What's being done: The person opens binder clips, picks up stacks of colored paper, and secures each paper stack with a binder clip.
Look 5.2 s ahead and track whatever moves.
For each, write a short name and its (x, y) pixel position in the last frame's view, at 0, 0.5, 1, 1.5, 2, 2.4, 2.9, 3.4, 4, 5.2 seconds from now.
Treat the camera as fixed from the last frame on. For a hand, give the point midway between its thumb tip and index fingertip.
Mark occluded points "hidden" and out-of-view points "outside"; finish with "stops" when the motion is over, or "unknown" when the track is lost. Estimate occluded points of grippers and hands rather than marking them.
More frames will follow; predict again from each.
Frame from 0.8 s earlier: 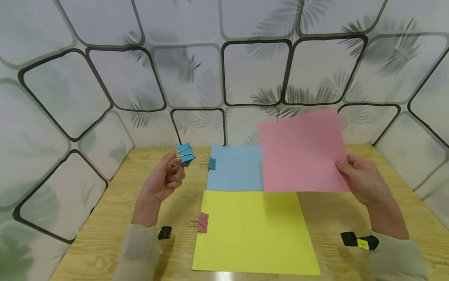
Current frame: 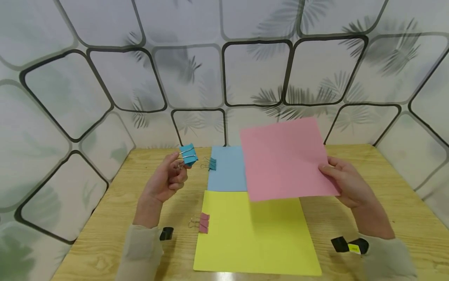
large blue binder clip: (188, 155) (191, 156) (195, 158) (204, 164) (215, 169) (218, 170) (219, 173) stops
pink paper stack: (288, 161) (284, 169) (280, 177) (280, 177) (277, 173) (273, 175) (274, 177) (273, 178) (270, 183) (263, 183)
left hand: (183, 160) (186, 161) (189, 163) (196, 167) (206, 172) (209, 174) (211, 176) stops

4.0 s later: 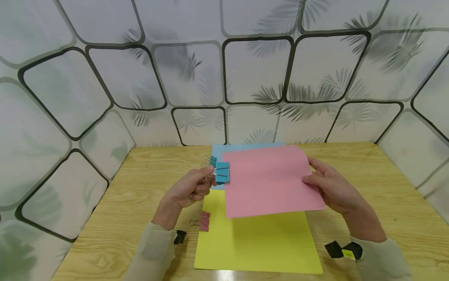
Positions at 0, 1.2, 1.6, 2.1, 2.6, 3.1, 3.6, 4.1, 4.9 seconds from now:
large blue binder clip: (222, 173) (222, 172) (226, 177) (226, 178) (228, 177) (227, 174) (230, 174) (231, 173) (235, 174)
right hand: (298, 166) (292, 169) (288, 173) (291, 172) (294, 173) (294, 173) (297, 172) (297, 172) (302, 171)

